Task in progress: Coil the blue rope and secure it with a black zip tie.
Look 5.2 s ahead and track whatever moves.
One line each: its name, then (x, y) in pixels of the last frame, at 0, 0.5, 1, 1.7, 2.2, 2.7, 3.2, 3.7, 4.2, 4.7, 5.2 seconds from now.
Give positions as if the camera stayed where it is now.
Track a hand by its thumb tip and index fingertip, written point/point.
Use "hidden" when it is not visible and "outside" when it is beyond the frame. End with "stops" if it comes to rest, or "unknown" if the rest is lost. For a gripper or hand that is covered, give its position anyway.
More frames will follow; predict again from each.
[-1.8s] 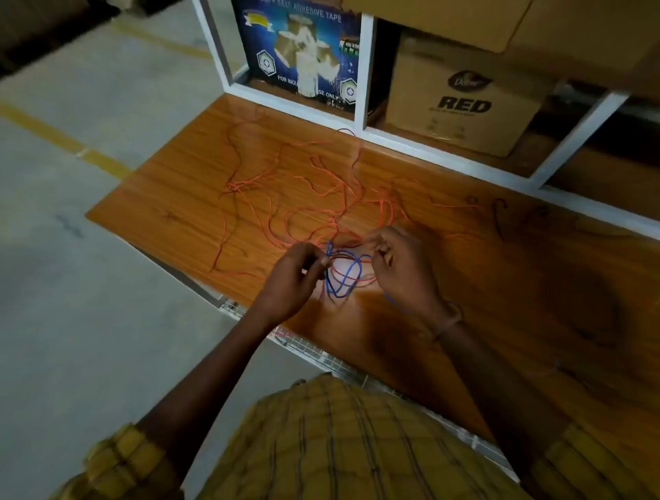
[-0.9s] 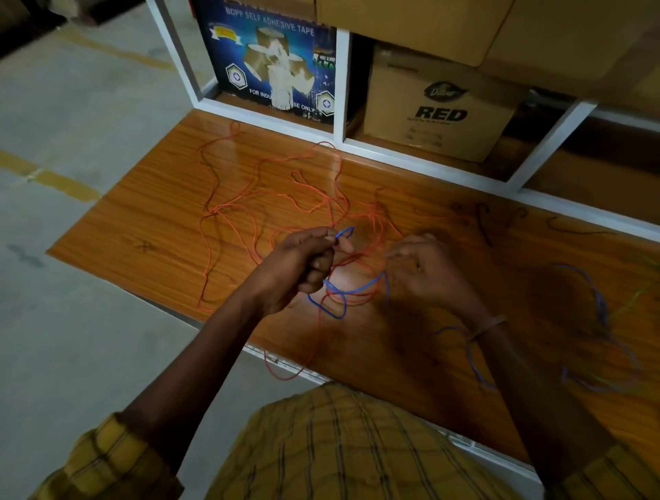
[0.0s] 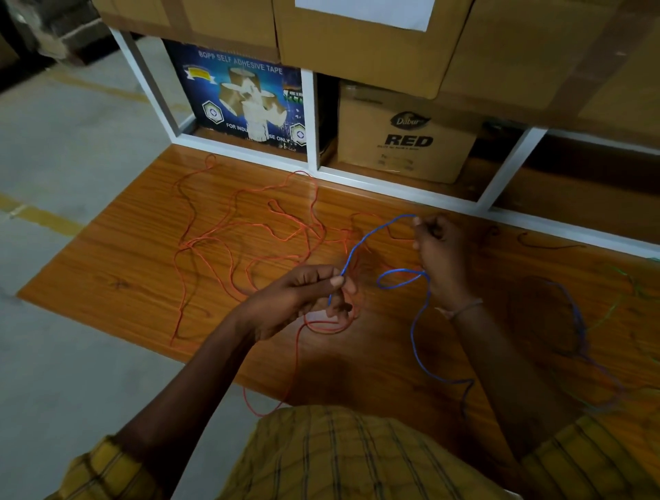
blue rope: (397, 274) (363, 301) (367, 304) (380, 255) (368, 260) (381, 261) (385, 232) (372, 249) (403, 269) (378, 231) (376, 253)
left hand: (339, 279)/(354, 288) (326, 210)/(331, 192) (349, 257)/(348, 242) (345, 255)/(358, 274) (351, 224)/(367, 227) (361, 231)/(364, 224) (362, 225)/(368, 229) (391, 239)/(384, 251) (392, 248)/(398, 264) (352, 209)/(352, 213) (368, 206)/(380, 219)
right hand: (417, 219)/(416, 231) (347, 319)/(338, 302) (368, 332)/(355, 317) (394, 265)/(397, 271) (370, 293)/(369, 320) (383, 329)/(383, 329) (409, 282)/(416, 292) (403, 292)/(409, 297) (436, 244)/(438, 251) (446, 280)/(451, 285) (420, 306)/(416, 303)

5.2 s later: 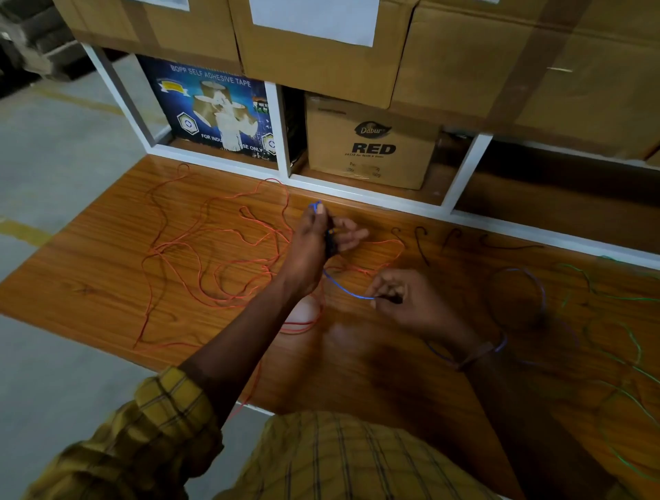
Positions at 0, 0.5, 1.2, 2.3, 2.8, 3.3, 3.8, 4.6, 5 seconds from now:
blue rope: (332, 253) (366, 253) (347, 235) (390, 266) (388, 237) (404, 238) (440, 261) (411, 243) (413, 230)
left hand: (323, 207)/(335, 220) (353, 246)/(351, 268) (317, 200)/(322, 212) (378, 244)/(379, 267) (352, 208)/(368, 223) (412, 226)/(421, 240) (430, 245)/(429, 279) (382, 200)/(401, 216) (426, 227)/(418, 240)
right hand: (375, 303)/(370, 299) (400, 251)/(403, 232) (383, 290)/(387, 294) (432, 225)/(443, 239) (444, 308)/(452, 315) (460, 288)/(467, 296) (471, 246)/(490, 246) (455, 281)/(463, 298) (459, 279)/(459, 287)

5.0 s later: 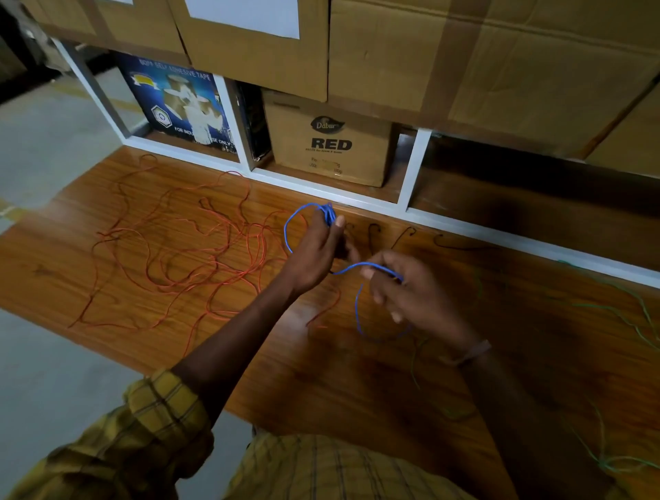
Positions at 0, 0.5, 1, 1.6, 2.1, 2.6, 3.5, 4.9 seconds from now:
blue rope: (325, 222) (354, 239) (337, 222) (327, 225) (322, 218) (332, 231) (360, 257) (326, 257)
left hand: (341, 219)/(336, 232) (342, 229)/(345, 260) (312, 197)/(324, 217) (305, 189)/(336, 209) (335, 210)/(341, 230) (341, 227)/(348, 241) (352, 209)/(358, 248) (309, 230)/(310, 243)
right hand: (366, 272)/(366, 279) (422, 208)/(415, 217) (393, 240)/(394, 243) (364, 289)/(361, 272) (347, 298)/(346, 289) (371, 261)/(352, 261) (373, 263)/(381, 232) (356, 239)/(357, 242)

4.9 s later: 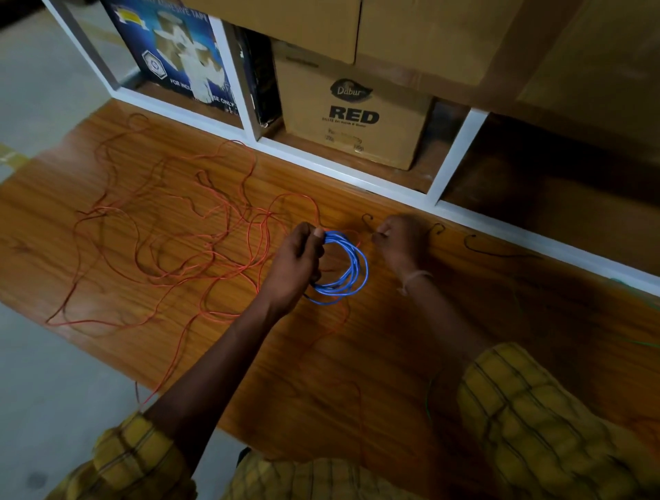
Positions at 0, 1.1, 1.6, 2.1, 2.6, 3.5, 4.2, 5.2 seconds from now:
blue rope: (338, 266) (378, 287) (397, 290) (399, 288) (410, 289) (414, 299) (421, 304) (413, 307)
black zip tie: hidden (391, 278) (412, 271) (405, 265) (410, 264) (415, 260) (423, 261) (418, 252)
left hand: (320, 231)/(320, 248) (366, 245)/(365, 253) (379, 253)/(374, 244) (386, 252)/(384, 262) (394, 255)/(392, 259) (400, 251)/(400, 262) (412, 253)/(408, 262) (401, 243)/(402, 251)
right hand: (374, 236)/(375, 241) (399, 285)/(391, 285) (409, 274)/(432, 280) (411, 273)/(427, 269) (428, 274)/(426, 268) (438, 272)/(434, 261) (438, 265)/(449, 262) (433, 261)/(433, 254)

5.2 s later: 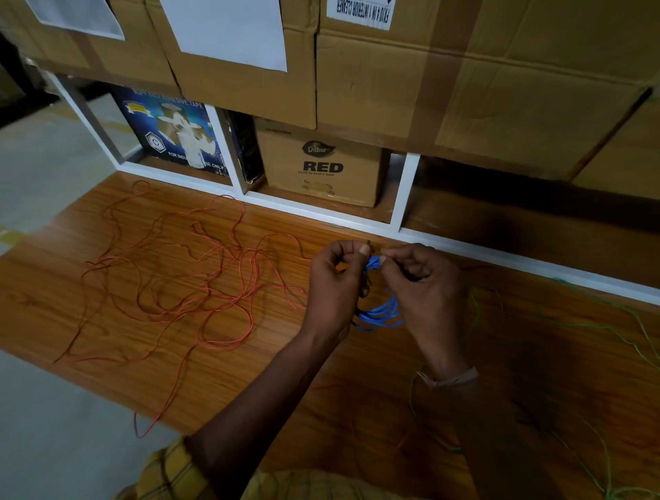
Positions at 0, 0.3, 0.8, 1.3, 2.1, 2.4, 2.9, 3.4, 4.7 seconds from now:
blue rope: (377, 299) (380, 299) (378, 298) (378, 298) (378, 300) (376, 301) (378, 308) (377, 309) (356, 282)
black zip tie: (375, 255) (376, 256) (376, 256) (377, 258) (377, 261) (378, 261) (383, 270) (382, 266) (353, 233)
left hand: (362, 250)/(364, 258) (367, 252)/(367, 255) (367, 253)/(366, 258) (368, 256)/(368, 257) (370, 257)/(365, 263) (370, 262)/(370, 264) (373, 267)/(374, 270) (369, 264)/(373, 268) (346, 245)/(344, 249)
right hand: (386, 259)/(385, 253) (387, 261)/(385, 256) (387, 263)/(385, 256) (385, 264)/(386, 257) (385, 266)/(388, 258) (386, 266)/(386, 258) (389, 269)/(392, 253) (394, 260)/(392, 261) (366, 265)/(371, 258)

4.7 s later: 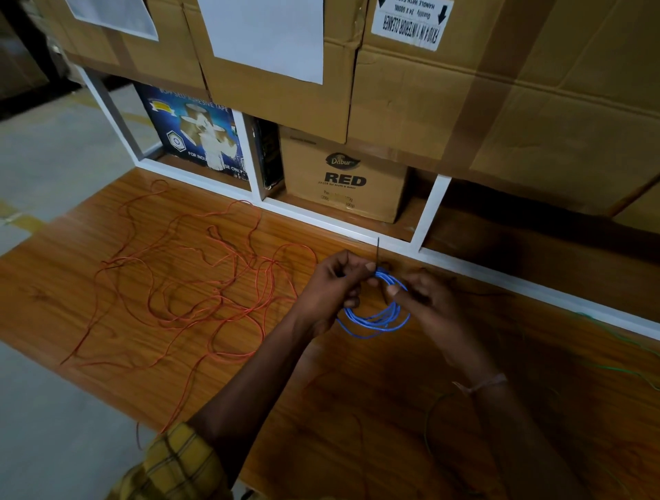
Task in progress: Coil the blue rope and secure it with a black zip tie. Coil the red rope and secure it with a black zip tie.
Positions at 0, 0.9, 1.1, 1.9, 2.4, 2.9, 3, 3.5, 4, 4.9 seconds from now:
blue rope: (376, 305) (355, 250) stops
black zip tie: (377, 256) (356, 226) (354, 235) stops
red rope: (201, 289) (201, 289) (201, 289) (213, 299) (204, 290) (218, 287) (215, 287) (214, 285) (207, 281) (197, 284)
left hand: (370, 267)/(368, 272) (334, 271)/(332, 270) (325, 288)/(329, 286) (279, 398)/(276, 399) (274, 371)/(268, 373) (257, 327)/(247, 321) (260, 326)/(261, 329) (228, 271)/(236, 276) (277, 257)/(291, 266) (275, 213)/(297, 206)
right hand: (389, 290)/(394, 281) (368, 252)/(372, 263) (367, 263)/(365, 264) (333, 350)/(333, 337) (318, 301)/(313, 299) (359, 261)/(351, 253) (365, 259)/(355, 253) (342, 324)/(339, 327) (305, 277)/(305, 255) (299, 314)/(319, 325)

